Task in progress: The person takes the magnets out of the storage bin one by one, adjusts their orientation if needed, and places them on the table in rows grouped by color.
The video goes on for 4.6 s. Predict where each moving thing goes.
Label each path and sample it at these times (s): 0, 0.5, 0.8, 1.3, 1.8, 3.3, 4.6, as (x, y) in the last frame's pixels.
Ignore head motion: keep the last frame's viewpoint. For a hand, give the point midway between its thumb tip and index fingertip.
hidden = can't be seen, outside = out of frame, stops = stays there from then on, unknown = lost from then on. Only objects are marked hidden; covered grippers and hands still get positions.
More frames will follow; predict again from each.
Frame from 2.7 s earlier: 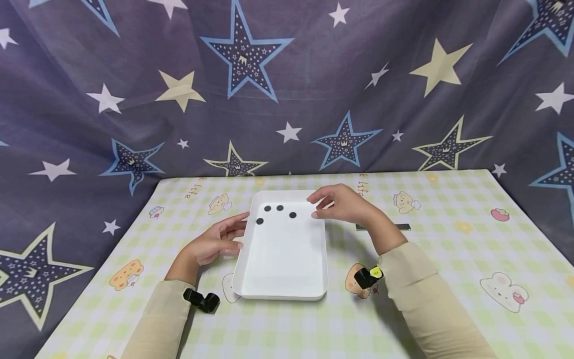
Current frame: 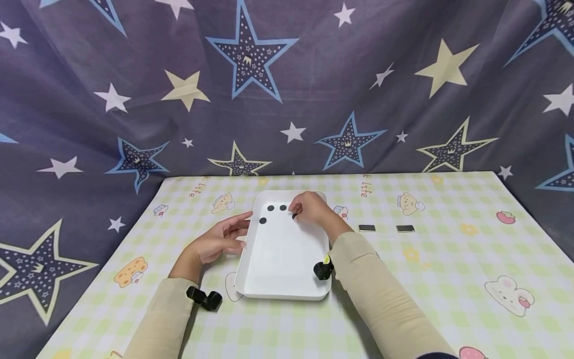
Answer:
round black magnet: (294, 215) (290, 215) (288, 207) (296, 199) (310, 200) (342, 224) (359, 240)
right hand: (286, 216) (283, 213) (280, 206) (289, 198) (302, 200) (334, 223) (351, 240)

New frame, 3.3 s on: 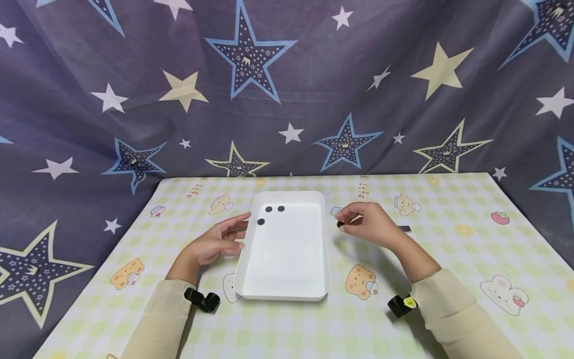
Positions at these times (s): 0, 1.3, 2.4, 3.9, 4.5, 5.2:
round black magnet: (340, 224) (357, 240) (360, 245) stops
right hand: (332, 224) (349, 240) (350, 241) (333, 219) (314, 211) (299, 201)

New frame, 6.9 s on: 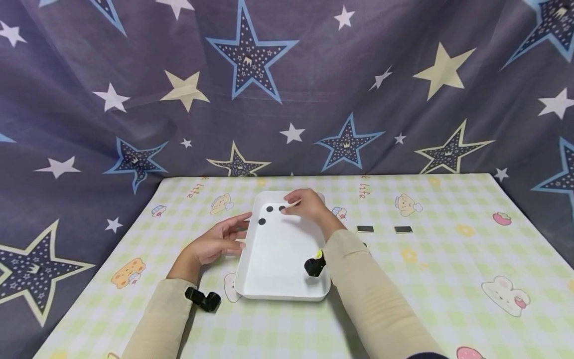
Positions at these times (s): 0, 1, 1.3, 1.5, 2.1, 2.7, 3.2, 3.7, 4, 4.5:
round black magnet: (282, 208) (282, 209) (281, 214) (281, 217) (282, 213) (281, 206) (287, 205) (293, 206) (299, 205) (314, 205)
right hand: (277, 205) (276, 211) (275, 215) (276, 218) (276, 213) (275, 208) (280, 206) (287, 208) (292, 207) (307, 205)

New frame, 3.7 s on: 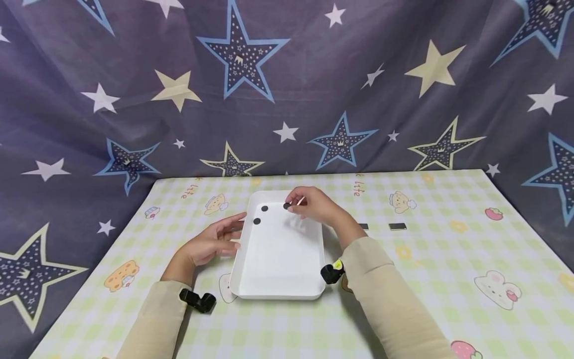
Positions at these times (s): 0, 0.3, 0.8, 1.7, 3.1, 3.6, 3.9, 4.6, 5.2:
round black magnet: (287, 205) (292, 204) (308, 203) (341, 209) (374, 235) (378, 240) (378, 242) stops
right hand: (281, 207) (286, 206) (301, 204) (333, 210) (365, 236) (370, 241) (370, 242) (371, 244) (368, 238)

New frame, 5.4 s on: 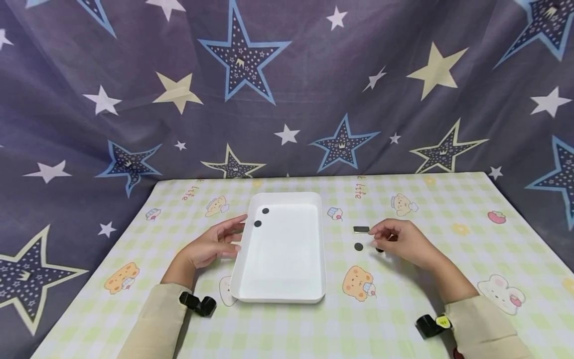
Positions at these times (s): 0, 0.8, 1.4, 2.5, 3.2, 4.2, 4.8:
right hand: (362, 238) (345, 236) (326, 228) (296, 217) (281, 211) (263, 214) (253, 217)

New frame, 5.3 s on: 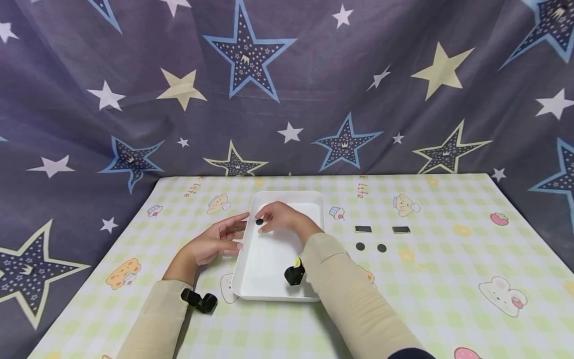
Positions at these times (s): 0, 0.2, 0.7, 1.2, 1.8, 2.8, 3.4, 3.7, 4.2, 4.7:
round black magnet: (259, 221) (260, 222) (260, 225) (259, 226) (262, 225) (280, 221) (288, 216) (293, 215) (302, 214) (317, 215)
right hand: (252, 224) (253, 223) (254, 225) (254, 226) (257, 225) (274, 222) (281, 217) (285, 216) (294, 215) (308, 216)

